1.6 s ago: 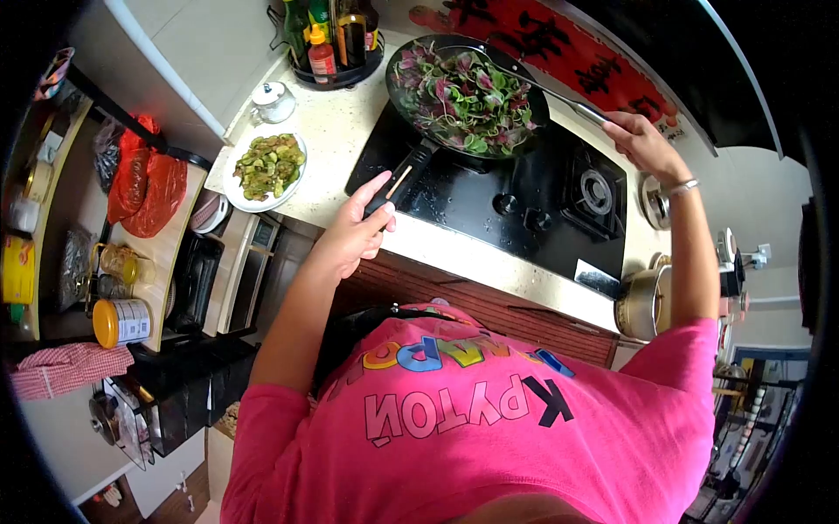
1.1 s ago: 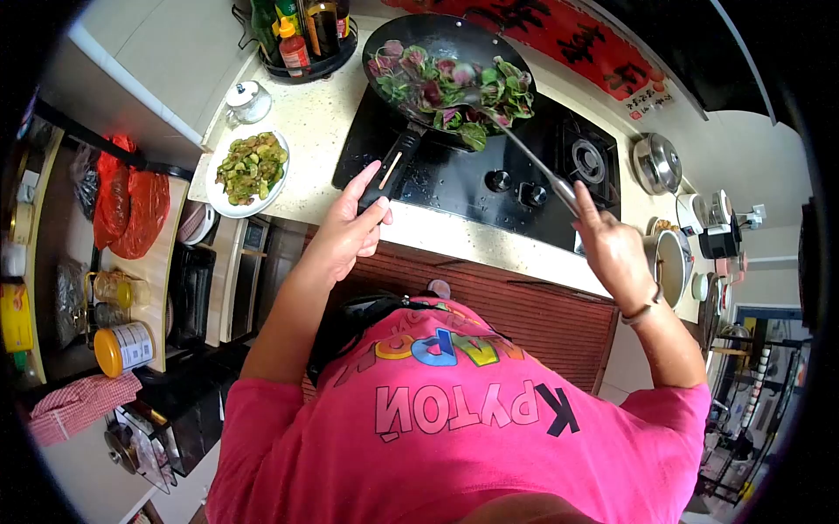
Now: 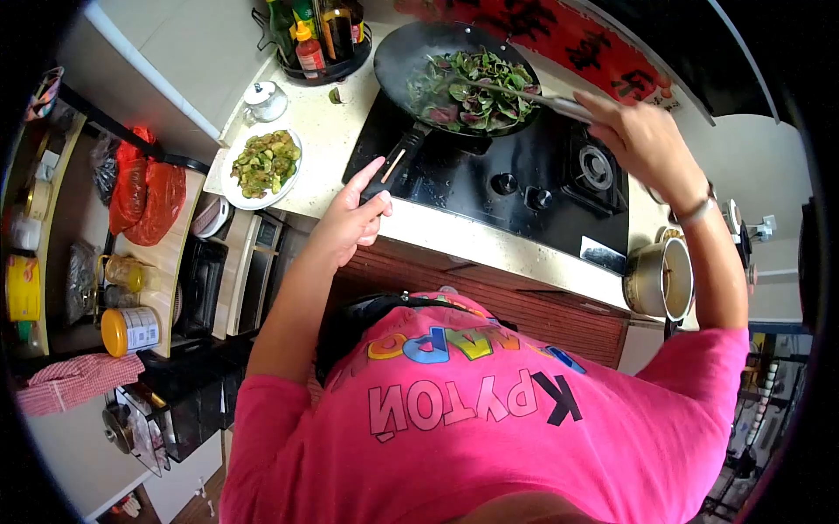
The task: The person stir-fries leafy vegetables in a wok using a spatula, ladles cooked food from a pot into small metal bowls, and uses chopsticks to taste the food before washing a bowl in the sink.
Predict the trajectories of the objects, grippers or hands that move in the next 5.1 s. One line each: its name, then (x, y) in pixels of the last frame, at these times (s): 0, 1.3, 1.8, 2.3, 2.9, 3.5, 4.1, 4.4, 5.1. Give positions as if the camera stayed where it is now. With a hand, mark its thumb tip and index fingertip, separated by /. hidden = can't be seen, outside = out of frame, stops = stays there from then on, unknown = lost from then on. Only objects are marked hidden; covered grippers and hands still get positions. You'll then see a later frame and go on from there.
long metal spatula: (527, 96) (489, 119) (545, 78) (554, 57) (526, 77) (527, 121) (513, 105) (528, 111) (523, 88)
left hand: (388, 196)/(382, 164) (337, 111)/(333, 103) (333, 109)/(338, 106) (396, 151)/(362, 103) (418, 194)/(417, 209) (415, 180)/(434, 195) (417, 186)/(434, 194) (417, 187)/(436, 194) (419, 189)/(438, 200)
right hand: (598, 127)/(586, 96) (540, 183)/(543, 149) (588, 123)/(583, 130) (611, 91)/(613, 93) (581, 115)/(584, 100) (589, 157)/(576, 126) (581, 147)/(578, 128) (606, 143)/(602, 126) (602, 137)/(589, 100)

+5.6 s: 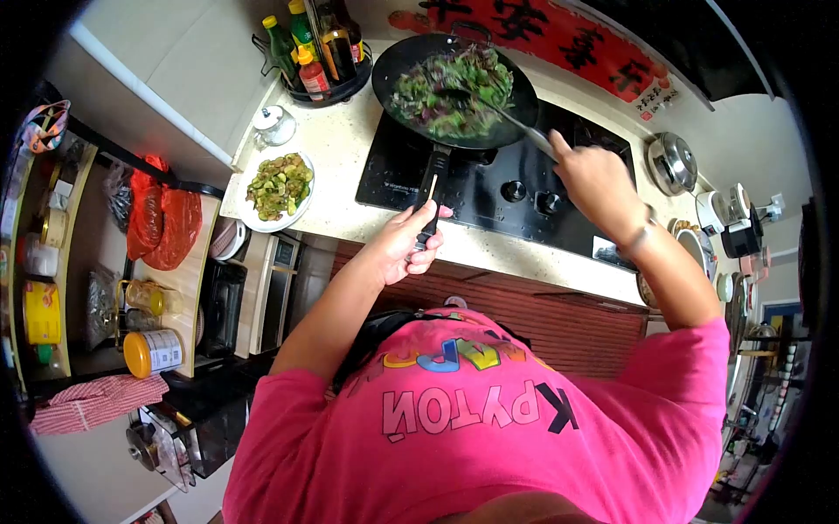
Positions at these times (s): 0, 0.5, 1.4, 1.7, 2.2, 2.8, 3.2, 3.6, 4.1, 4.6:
long metal spatula: (509, 118) (547, 56) (538, 151) (509, 132) (524, 59) (548, 121) (527, 84) (486, 120) (472, 156) (438, 148)
left hand: (429, 202)/(450, 214) (428, 200)/(448, 211) (427, 198)/(448, 210) (426, 200)/(447, 212) (425, 202)/(447, 215) (425, 201)/(447, 214) (424, 200)/(447, 212) (425, 201)/(445, 213) (424, 203)/(449, 214) (404, 313)/(407, 317)
right hand: (565, 165)/(558, 134) (610, 87)/(609, 70) (606, 223)/(597, 175) (581, 188)/(558, 152) (568, 89)/(573, 76) (616, 170)/(604, 131) (600, 109)/(573, 78) (524, 170)/(512, 134) (501, 221)/(513, 180) (615, 394)/(618, 394)

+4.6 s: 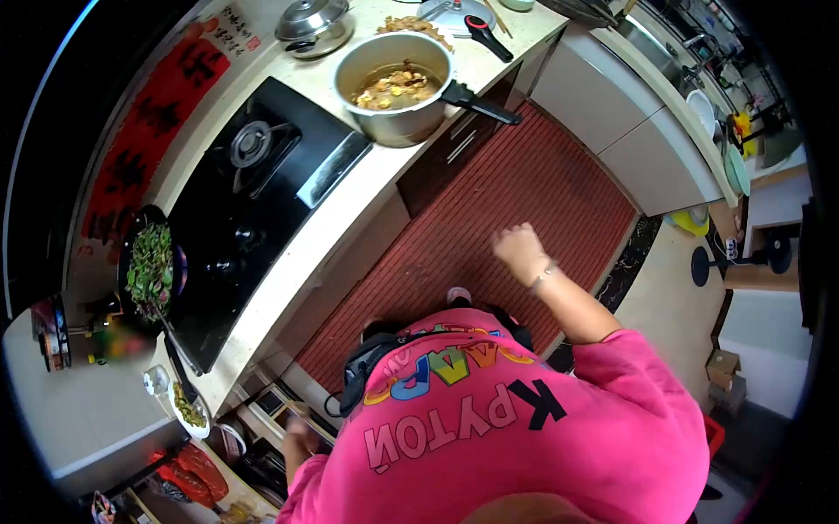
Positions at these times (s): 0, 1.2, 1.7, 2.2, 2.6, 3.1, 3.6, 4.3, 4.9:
small metal bowl: hidden hidden hidden hidden hidden hidden outside (537, 119) (516, 125)
slotted metal ladle: hidden (414, 27) (414, 27) (414, 27) (414, 27) (414, 27) (414, 27) (414, 27) (401, 40)
left hand: (268, 407)/(285, 399) (453, 196)/(453, 209) (559, 26)/(551, 34) outside outside unknown
right hand: (497, 250)/(503, 243) (575, 33)/(568, 16) unknown

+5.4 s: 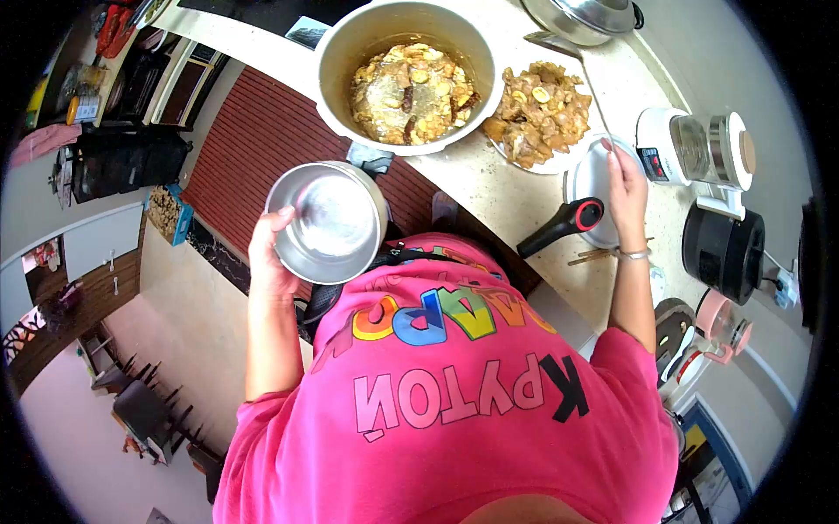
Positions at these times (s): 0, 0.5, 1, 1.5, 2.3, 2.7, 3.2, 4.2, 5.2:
small metal bowl: (326, 221) (359, 237) (369, 234) (372, 225) (373, 218) (381, 226) (385, 230) (366, 86) (327, 233)
slotted metal ladle: (586, 79) (414, 55) (402, 56) (431, 50) (454, 67) (455, 110) (458, 103) (486, 86) (475, 53)
left hand: (280, 209)/(304, 194) (318, 205)/(361, 200) (329, 202)/(368, 201) (324, 207)/(357, 190) (326, 205)/(346, 194) (339, 211)/(360, 196) (339, 216)/(366, 192) (323, 139)/(313, 70) (279, 219)/(303, 172)
right hand: (611, 156)/(609, 140) (477, 37)/(418, 28) (441, 26)/(414, 23) (466, 25)/(445, 25) (472, 52)/(478, 52) (484, 84)/(478, 105) (514, 85)/(493, 103) (601, 193)/(556, 128) (541, 75)/(506, 50)

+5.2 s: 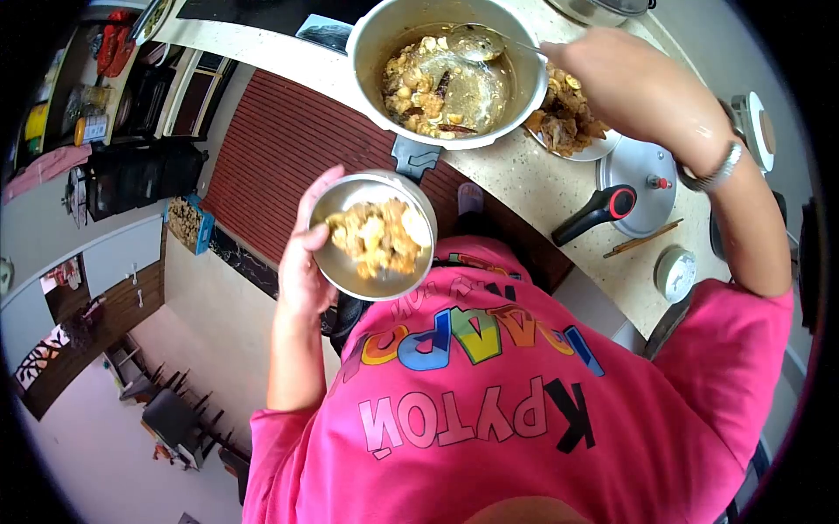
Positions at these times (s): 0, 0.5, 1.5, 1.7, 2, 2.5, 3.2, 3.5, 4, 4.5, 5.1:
small metal bowl: (374, 236) (408, 239) (355, 157) (365, 117) (355, 101) (354, 98) (414, 262) (419, 261) (430, 260) (435, 266) hidden
slotted metal ladle: (509, 42) (422, 89) (522, 42) (461, 48) (373, 20) outside (402, 66) (410, 47) (412, 47) (398, 63) (396, 64)
left hand: (326, 225)/(344, 172) (365, 234)/(382, 183) (295, 153)/(318, 127) (280, 116)/(330, 95) (264, 111)/(314, 83) (267, 105)/(308, 76) (360, 213)/(396, 210) (368, 207)/(423, 211) (381, 210)/(428, 214) (395, 198)/(455, 221) unknown
right hand: (589, 65)/(551, 40) (488, 102)/(485, 102) (716, 116)/(648, 69) (703, 157)/(617, 64) (682, 185)/(579, 74) (717, 124)/(669, 36) (444, 14)/(427, 33) outside/(437, 15) outside (391, 43)/(409, 54) (383, 74)/(403, 75)

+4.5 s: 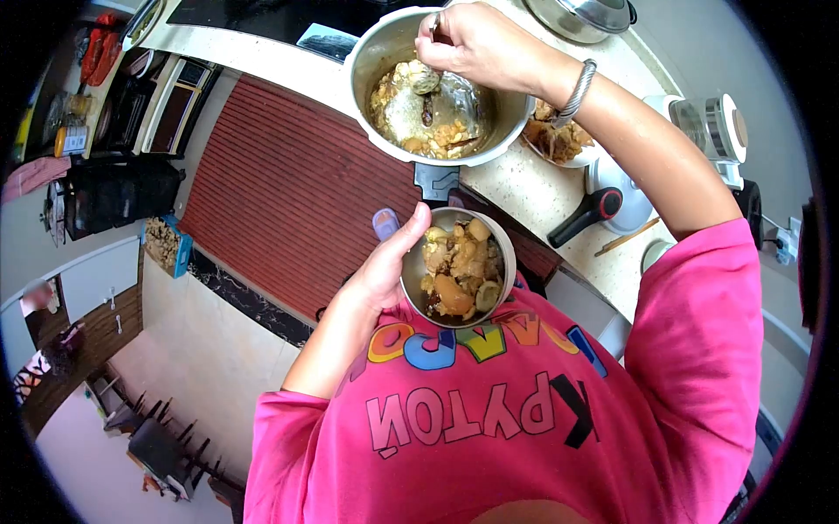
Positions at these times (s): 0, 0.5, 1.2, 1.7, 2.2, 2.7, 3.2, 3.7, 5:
small metal bowl: (458, 267) hidden hidden (465, 263) (464, 260) (380, 236) (347, 137) (381, 116) (450, 265)
slotted metal ladle: (427, 68) (424, 70) (426, 92) (430, 88) (499, 102) (484, 62) (457, 162) (523, 111) (465, 101)
right hand: (425, 48)/(437, 61) (412, 78)/(428, 80) (417, 104)/(437, 100) (432, 98)/(446, 93) (545, 87)/(535, 114) (608, 10)/(559, 31) (612, 309)/(592, 274) (656, 323)/(660, 272) (489, 78)/(480, 102)

